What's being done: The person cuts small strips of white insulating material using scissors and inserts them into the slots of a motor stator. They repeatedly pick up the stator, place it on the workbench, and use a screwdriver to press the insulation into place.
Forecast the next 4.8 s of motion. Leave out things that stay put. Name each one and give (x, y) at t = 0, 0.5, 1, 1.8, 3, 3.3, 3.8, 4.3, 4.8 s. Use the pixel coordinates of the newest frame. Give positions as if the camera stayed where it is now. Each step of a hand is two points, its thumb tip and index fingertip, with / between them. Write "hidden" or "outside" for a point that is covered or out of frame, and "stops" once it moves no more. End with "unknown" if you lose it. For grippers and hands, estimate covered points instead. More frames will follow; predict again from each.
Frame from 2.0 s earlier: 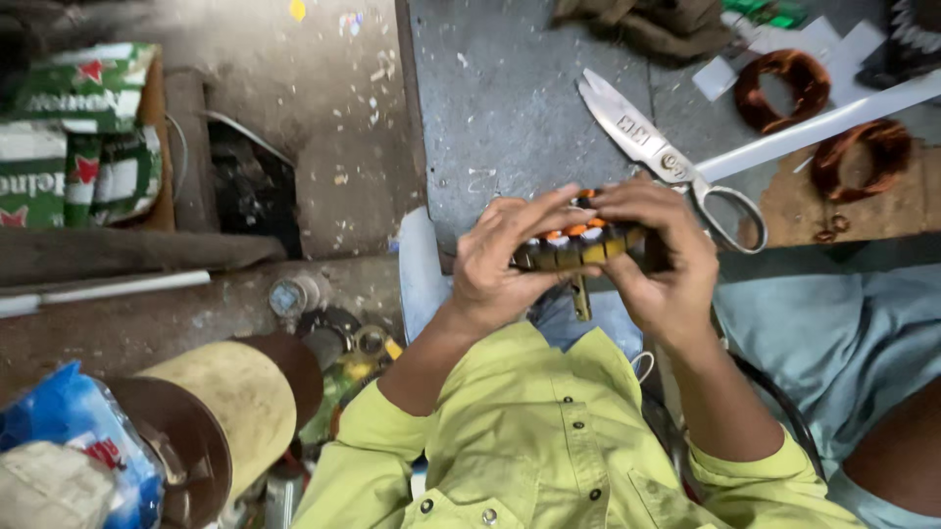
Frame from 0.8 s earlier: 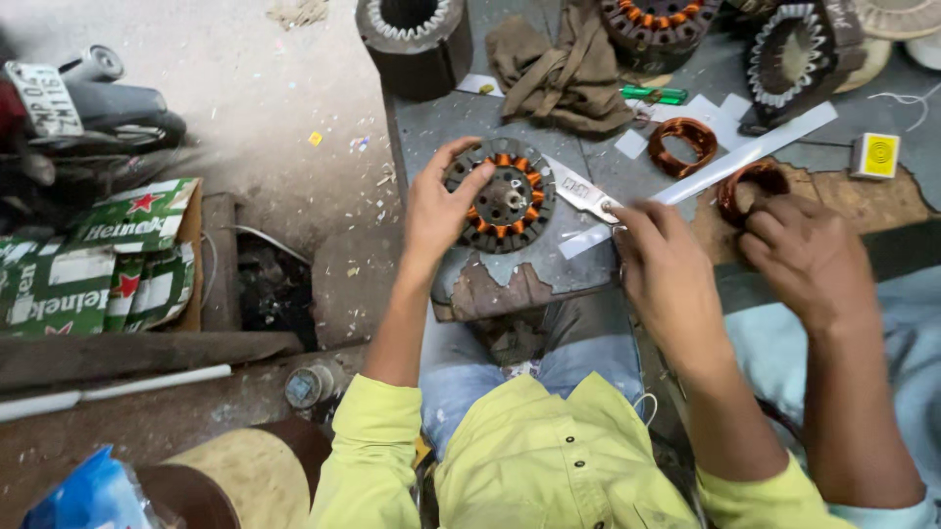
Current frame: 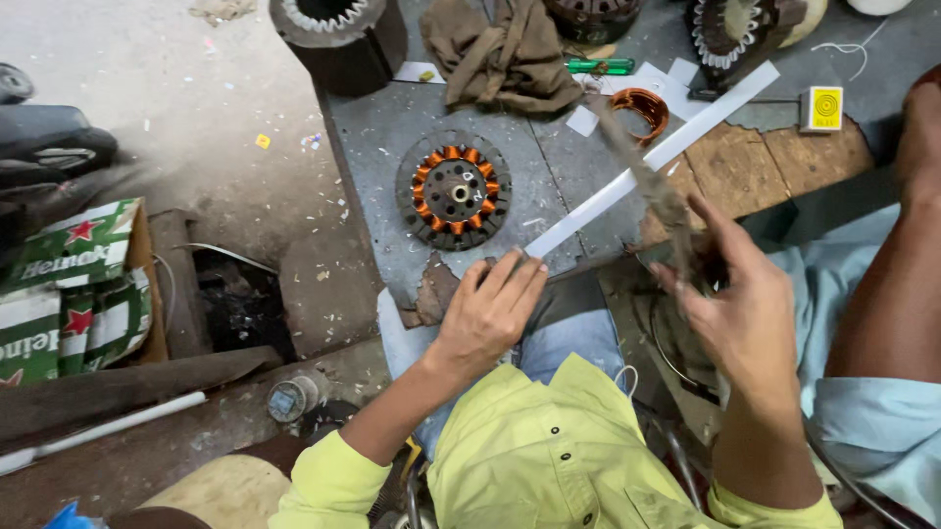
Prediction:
disc stator with copper windings and shaft: (454, 190) (454, 190) (454, 190) (454, 190) (454, 190) (454, 190) (454, 190) (495, 228) (493, 243)
large metal scissors: (665, 203) (674, 272) (608, 357) (587, 334) (627, 212) (583, 183) stops
long white insulation strip: (654, 159) (678, 189) (635, 155) (643, 161) (653, 156) stops
small white insulation piece: hidden hidden hidden hidden (547, 264) (554, 275) (620, 242) (550, 248) (517, 254)
left hand: (526, 300)/(541, 263) (542, 302)/(552, 272) (526, 252)/(521, 228) (531, 254)/(526, 232) (538, 270)/(545, 248) (541, 281)/(540, 255) (419, 121)/(412, 125) (488, 245)/(486, 209) (485, 263)/(486, 226)
right hand: (666, 279)/(698, 204) (640, 331)/(673, 278) (600, 410)/(610, 335) (581, 380)/(579, 313) (639, 272)/(655, 194) (624, 243)/(611, 204) (630, 249)/(631, 228) (567, 258)/(563, 249) (531, 257)/(529, 250)

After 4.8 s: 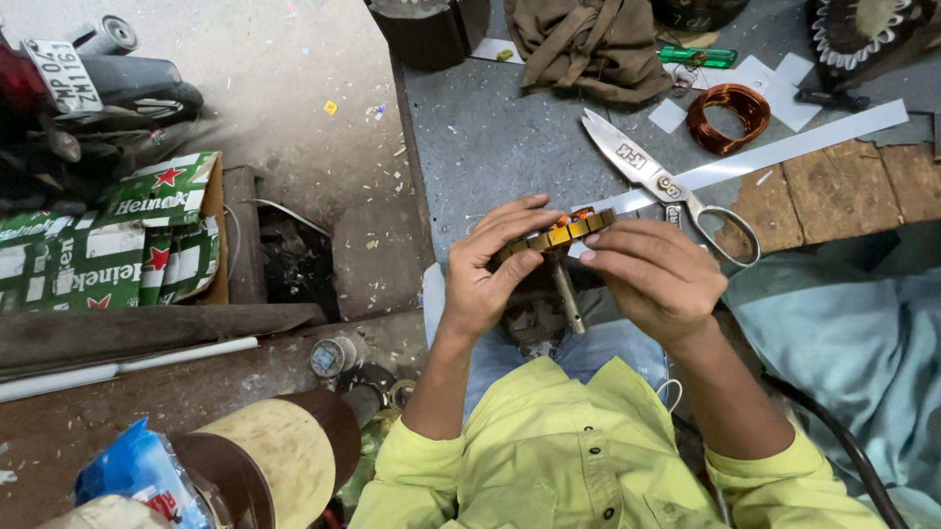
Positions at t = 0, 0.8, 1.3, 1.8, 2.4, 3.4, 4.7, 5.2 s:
disc stator with copper windings and shaft: (556, 237) (560, 236) (564, 240) (565, 247) (569, 271) (550, 222) (515, 179) (515, 179)
large metal scissors: (668, 187) (668, 187) (668, 187) (668, 187) (668, 187) (668, 187) (670, 187) (755, 202)
long white insulation strip: (743, 162) (743, 162) (743, 162) (743, 162) (743, 162) (743, 162) (743, 162) (742, 212)
left hand: (545, 257)/(550, 218) (567, 253)/(568, 217) (565, 257)/(568, 216) (561, 266)/(565, 224) (588, 295)/(575, 253) (556, 245)/(540, 205) (581, 264)/(591, 242) (621, 295)/(606, 224)
right hand: (593, 255)/(593, 248) (599, 250)/(585, 245) (600, 263)/(578, 245) (610, 279)/(580, 252) (589, 269)/(598, 240) (579, 220)/(601, 207) (696, 263)/(693, 218) (771, 278)/(797, 200)

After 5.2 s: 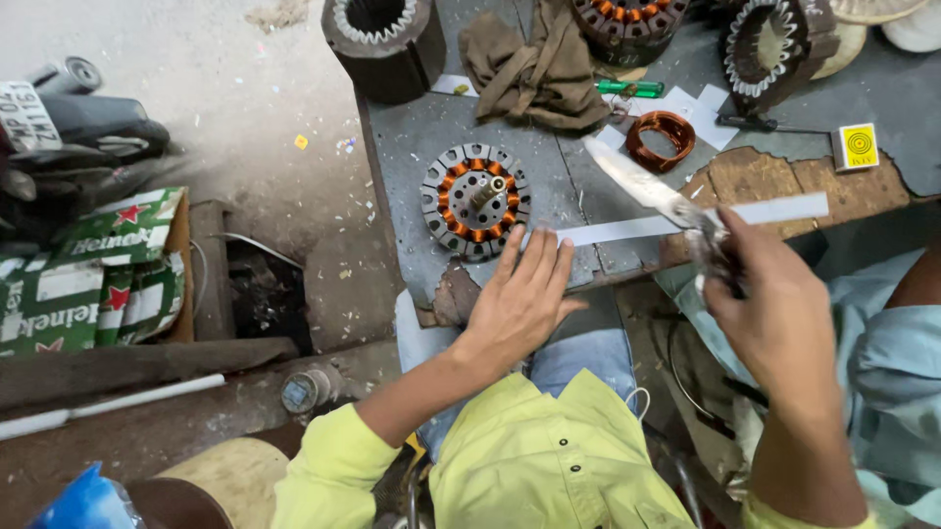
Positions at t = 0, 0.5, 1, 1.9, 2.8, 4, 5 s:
disc stator with copper windings and shaft: (475, 200) (475, 200) (475, 200) (475, 200) (475, 200) (475, 200) (507, 230)
large metal scissors: (688, 215) (777, 295) (614, 366) (583, 352) (586, 352) (622, 189) (617, 193)
long white insulation strip: (676, 223) (715, 264) (613, 204) (601, 213) (607, 208) (649, 193) (649, 193)
small white insulation piece: hidden hidden hidden hidden hidden (553, 290) (578, 246)
left hand: (580, 306)/(561, 240) (573, 294)/(578, 269) (529, 276)/(533, 254) (525, 280)/(517, 253) (522, 278)/(518, 255) (539, 297)/(537, 271) (488, 240)/(495, 213)
right hand: (710, 283)/(724, 212) (716, 338)/(768, 299) (616, 435)/(616, 355) (589, 410)/(579, 339) (582, 412)/(583, 329) (645, 246)/(626, 210) (592, 261)/(592, 246)

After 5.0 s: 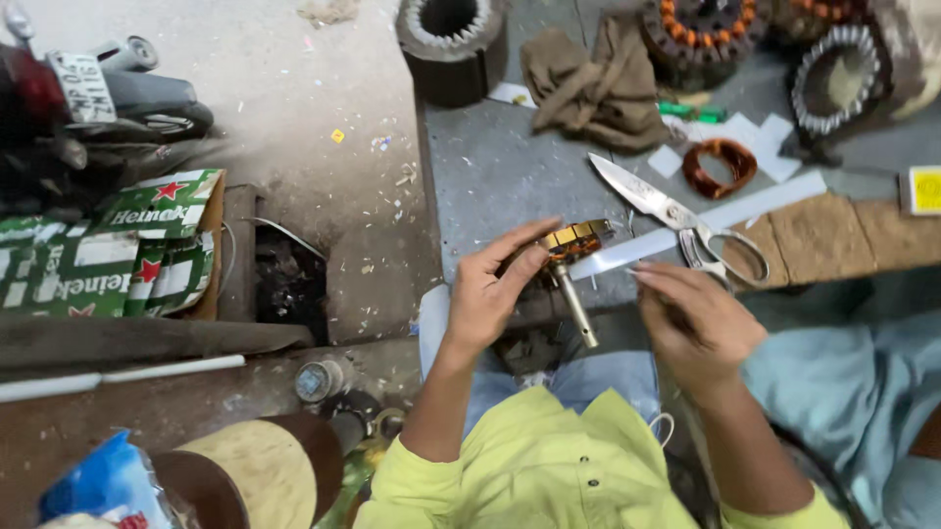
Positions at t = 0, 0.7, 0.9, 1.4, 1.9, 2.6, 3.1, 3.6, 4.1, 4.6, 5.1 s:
disc stator with copper windings and shaft: (559, 245) (564, 266) (564, 268) (564, 274) (567, 274) (568, 279) (567, 274) (567, 276) (569, 277) (573, 305) (574, 310)
small white insulation piece: (632, 269) (584, 280) (578, 279) (583, 280) (588, 280) (590, 285) (585, 279) (585, 281) hidden hidden hidden
left hand: (541, 253)/(549, 227) (547, 283)/(551, 247) (566, 304)/(559, 254) (567, 289)/(569, 256) (571, 288)/(574, 254) (566, 301)/(574, 257) (563, 292)/(570, 249) (563, 297)/(570, 254) (566, 301)/(574, 257) (596, 334)/(561, 271) (599, 341)/(573, 293)
right hand: (644, 284)/(648, 270) (591, 291)/(593, 281) (592, 283)/(593, 275) (587, 292)/(583, 283) (592, 292)/(583, 281) (608, 312)/(587, 284) (599, 308)/(581, 278) (603, 307)/(581, 282) (610, 310)/(587, 278) (589, 298)/(602, 276) (590, 315)/(606, 292)

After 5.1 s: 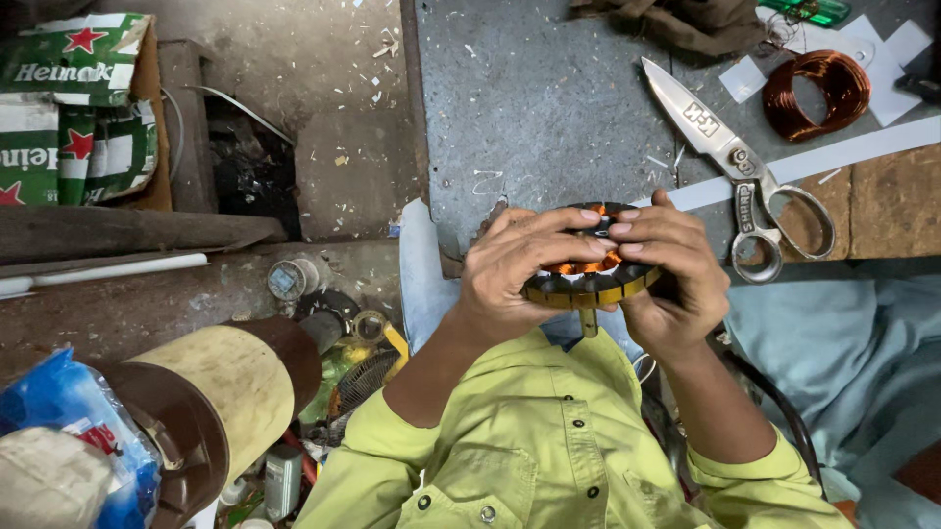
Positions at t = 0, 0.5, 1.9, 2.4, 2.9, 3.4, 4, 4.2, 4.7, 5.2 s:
disc stator with copper windings and shaft: (588, 264) (590, 260) (597, 253) (586, 175) (575, 195) (547, 119) stops
large metal scissors: (738, 159) (738, 159) (738, 159) (738, 159) (738, 159) (735, 147) (736, 154) (773, 180) (721, 322) (668, 342)
long white insulation strip: (791, 168) (791, 168) (791, 168) (791, 168) (791, 168) (791, 168) (763, 191) (789, 191) (798, 179) (801, 173)
left hand: (613, 305)/(593, 249) (611, 293)/(595, 245) (618, 291)/(604, 247) (589, 206)/(565, 124) (587, 218)/(583, 174) (545, 84)/(534, 46) (549, 240)/(580, 221) (566, 250)/(596, 231) (608, 241)/(597, 214) (619, 222)/(596, 175)
right hand: (607, 274)/(631, 246) (608, 268)/(632, 240) (622, 263)/(647, 246) (631, 175)/(671, 160) (627, 199)/(621, 195) (742, 195)/(747, 151) (756, 258)/(775, 164) (775, 276)/(829, 193) (670, 375)/(708, 329) (636, 379)/(667, 327)

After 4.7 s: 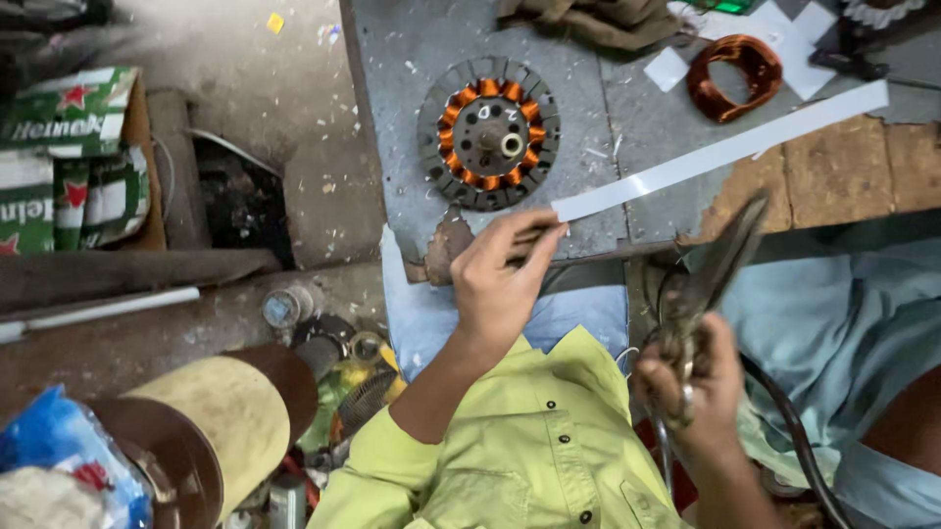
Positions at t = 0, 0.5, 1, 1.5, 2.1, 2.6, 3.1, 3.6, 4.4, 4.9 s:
disc stator with copper windings and shaft: (488, 132) (488, 132) (488, 132) (488, 132) (488, 132) (488, 132) (488, 132) (488, 132) (488, 132) (513, 150)
large metal scissors: (691, 306) (644, 331) (641, 332) (615, 323) (623, 303) (610, 301) (613, 305) (693, 187) (676, 134) (676, 134)
long white insulation strip: (720, 153) (729, 149) (737, 140) (726, 143) (729, 120) stops
small white insulation piece: hidden hidden hidden hidden (586, 205) (577, 201) (582, 207) (586, 227) (664, 219) (664, 208)
left hand: (559, 232)/(545, 207) (570, 213)/(544, 171) (574, 208)/(571, 180) (577, 219)/(572, 187) (575, 210)/(581, 184) (576, 211)/(565, 168) (584, 217)/(572, 175) (578, 234)/(584, 211) (518, 187)/(515, 161) (487, 144)/(497, 114)
right hand: (647, 363)/(680, 314) (616, 371)/(641, 316) (616, 372)/(638, 315) (608, 382)/(609, 294) (611, 352)/(615, 291) (603, 363)/(607, 275) (596, 349)/(615, 272) (674, 261)/(727, 174) (679, 222)/(686, 204) (674, 216)/(702, 178)

